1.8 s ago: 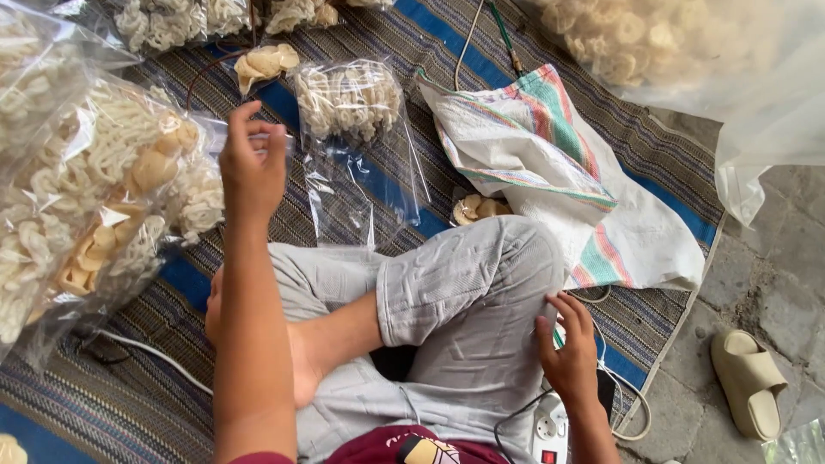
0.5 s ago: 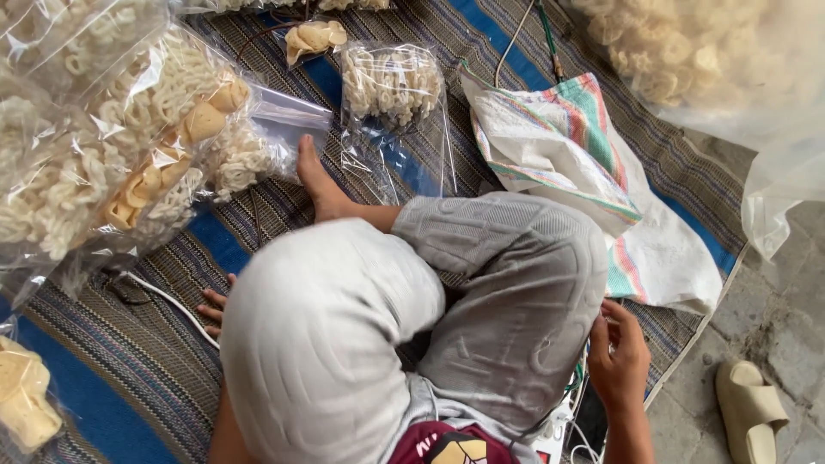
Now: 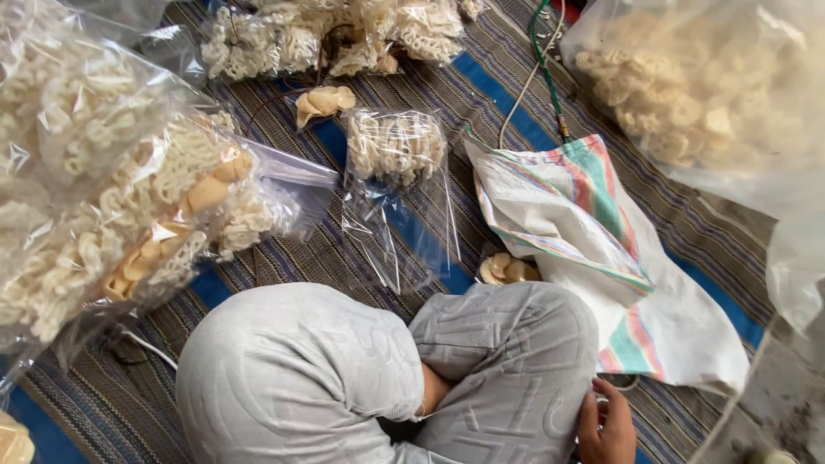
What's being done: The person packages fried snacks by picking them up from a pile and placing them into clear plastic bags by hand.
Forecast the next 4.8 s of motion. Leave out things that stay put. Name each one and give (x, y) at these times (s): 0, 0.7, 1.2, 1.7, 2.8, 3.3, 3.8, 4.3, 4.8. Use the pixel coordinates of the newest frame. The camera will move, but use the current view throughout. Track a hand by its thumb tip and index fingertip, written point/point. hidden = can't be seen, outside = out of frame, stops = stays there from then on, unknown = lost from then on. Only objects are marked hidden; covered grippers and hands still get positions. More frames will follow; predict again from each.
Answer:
small clear packet of white curly crackers: hidden outside outside outside (402, 188) (400, 173) (394, 164) (398, 171) (389, 190)
right hand: (589, 397)/(594, 381) (527, 310)/(528, 290) (481, 207)/(477, 206) (474, 200)/(468, 203) (494, 191)/(469, 186) (442, 198)/(449, 183) (434, 204)/(441, 183) (445, 206)/(450, 183) (446, 200)/(439, 187)

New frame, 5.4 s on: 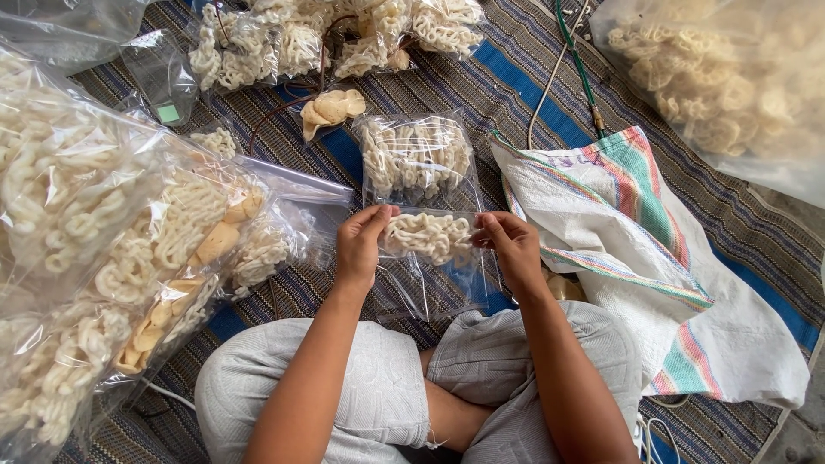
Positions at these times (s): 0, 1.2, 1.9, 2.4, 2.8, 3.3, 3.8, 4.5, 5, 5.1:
small clear packet of white curly crackers: (429, 235) (431, 265) (430, 272) (430, 269) (437, 298) (435, 295) (439, 278) (421, 286) (430, 296) (430, 288)
left hand: (386, 206)/(396, 208) (411, 220)/(412, 223) (412, 225)/(413, 226) (407, 221)/(409, 228) (437, 242)/(435, 247) (445, 258)/(440, 257) (424, 235)/(425, 236) (422, 231)/(416, 233) (432, 241)/(426, 241) (432, 233)/(423, 232)
right hand: (486, 216)/(477, 216) (450, 243)/(446, 242) (449, 246)/(449, 250) (453, 242)/(457, 249) (470, 234)/(461, 216) (451, 247)/(448, 252) (474, 230)/(466, 238) (455, 247)/(452, 249) stops

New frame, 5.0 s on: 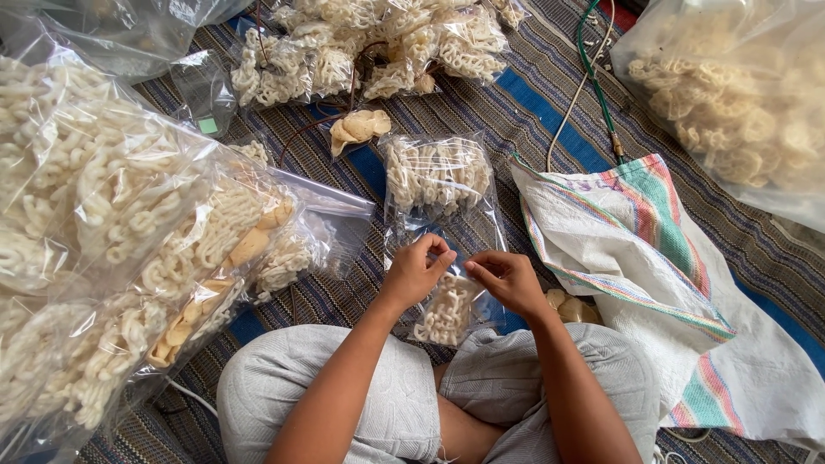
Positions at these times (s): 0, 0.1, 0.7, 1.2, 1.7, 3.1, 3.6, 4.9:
small clear packet of white curly crackers: (447, 308) (448, 299) (453, 289) (454, 306) (460, 289) (451, 261) (454, 244) (456, 253)
left hand: (451, 254)/(446, 254) (452, 246)/(443, 245) (353, 447)/(343, 434) (447, 301)/(437, 297) (455, 281)/(442, 276) (460, 252)/(437, 241) (454, 245)/(436, 231) (419, 229)/(421, 229)
right hand: (467, 265)/(463, 264) (468, 261)/(465, 262) (478, 261)/(473, 261) (478, 272)/(471, 259) (482, 252)/(476, 256) (460, 271)/(458, 250) (481, 252)/(491, 227) (494, 237)/(484, 235)

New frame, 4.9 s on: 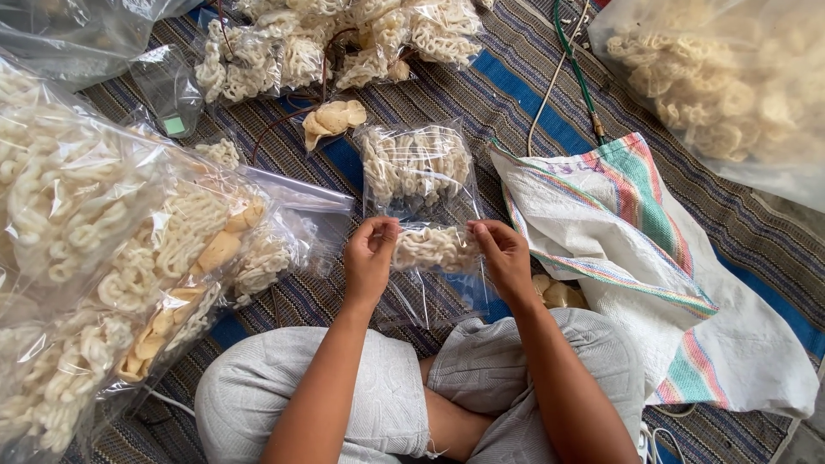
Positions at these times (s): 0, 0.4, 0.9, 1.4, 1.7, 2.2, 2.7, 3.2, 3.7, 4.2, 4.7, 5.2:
small clear packet of white curly crackers: (434, 246) (433, 243) (438, 253) (413, 230) (432, 239) (429, 274) (420, 272) (430, 272) (432, 279) (437, 268) (429, 272) (417, 232)
left hand: (394, 224)/(397, 223) (394, 224)/(398, 226) (418, 247)/(421, 245) (353, 218)/(361, 219) (385, 230)/(391, 232) (420, 236)/(423, 240) (382, 221)/(391, 232) (411, 231)/(414, 241) (432, 247)/(430, 238) (431, 244)/(429, 243) (410, 232)/(419, 226) (349, 214)/(351, 201)
right hand: (472, 227)/(463, 225) (476, 231)/(476, 222) (456, 244)/(455, 243) (503, 221)/(499, 222) (460, 244)/(459, 229) (444, 251)/(446, 232) (481, 233)/(470, 238) (460, 240)/(476, 217) (450, 247)/(451, 242) (462, 241)/(461, 242) (468, 236)/(462, 237) (442, 262)/(442, 238)

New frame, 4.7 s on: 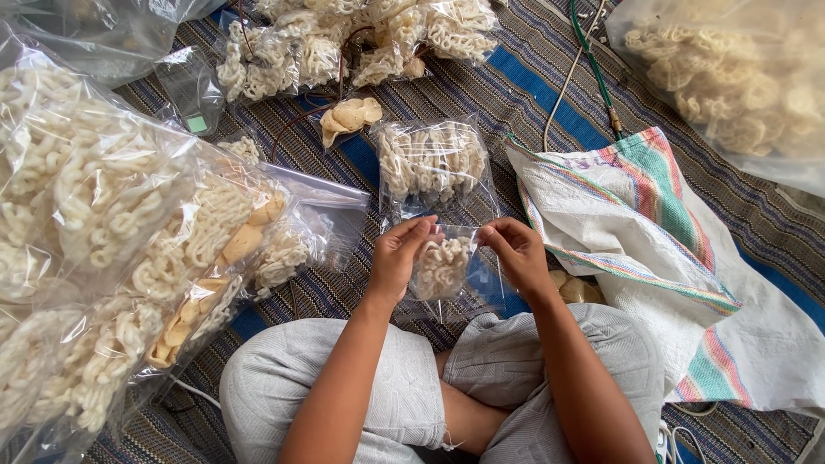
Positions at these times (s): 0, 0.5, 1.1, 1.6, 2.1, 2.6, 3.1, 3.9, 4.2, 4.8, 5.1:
small clear packet of white curly crackers: (445, 266) (433, 226) (450, 239) (446, 241) (461, 240) (457, 228) (467, 215) (481, 218) (477, 222) (470, 261) (514, 239)
left hand: (426, 226)/(435, 219) (366, 208)/(367, 196) (404, 218)/(402, 206) (399, 211)/(403, 215) (423, 219)/(420, 213) (446, 243)/(424, 220) (440, 235)/(428, 222) (493, 294)/(491, 258) (485, 283)/(490, 252) (403, 215)/(391, 201) (431, 285)/(412, 274)
right hand: (483, 230)/(477, 231) (457, 256)/(457, 232) (488, 220)/(474, 223) (499, 215)/(485, 216) (518, 213)/(504, 214) (484, 229)/(490, 215) (505, 217)/(515, 195) (497, 226)/(467, 213) (488, 226)/(461, 217) (491, 235)/(458, 243) (527, 228)/(508, 212)

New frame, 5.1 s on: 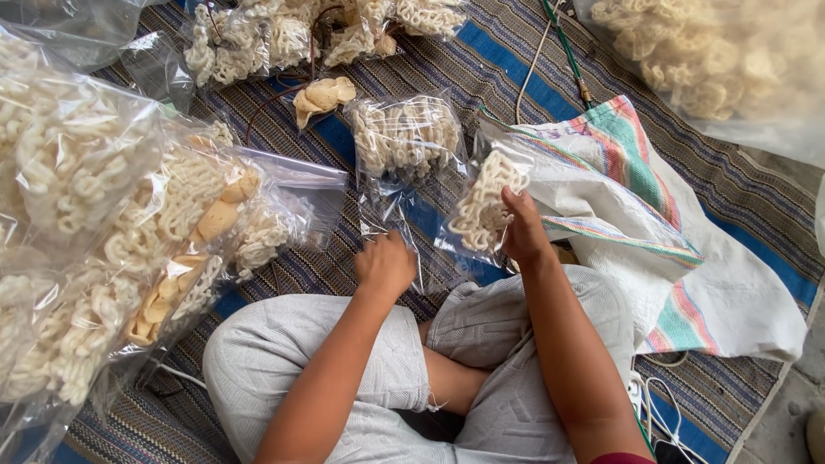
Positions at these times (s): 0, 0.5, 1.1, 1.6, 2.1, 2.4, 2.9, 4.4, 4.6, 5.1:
small clear packet of white curly crackers: (490, 200) (537, 224) (479, 339) (441, 259) (425, 206) (421, 195) (412, 180) (419, 154) (415, 150) (417, 147)
left hand: (414, 254)/(395, 245) (418, 268)/(416, 238) (428, 236)/(420, 233) (419, 230)/(420, 224) (409, 245)/(415, 232) (410, 246)/(416, 237) (428, 292)/(424, 293) (444, 309)/(442, 285) (441, 312)/(445, 286) (434, 304)/(437, 283)
right hand: (501, 187)/(483, 175) (555, 210)/(557, 207) (467, 325)/(467, 284) (433, 256)/(457, 243) (435, 218)/(432, 224) (435, 213)/(439, 216) (422, 180)/(429, 189) (413, 175)/(434, 180) (414, 161)/(442, 174) (410, 153)/(438, 162)

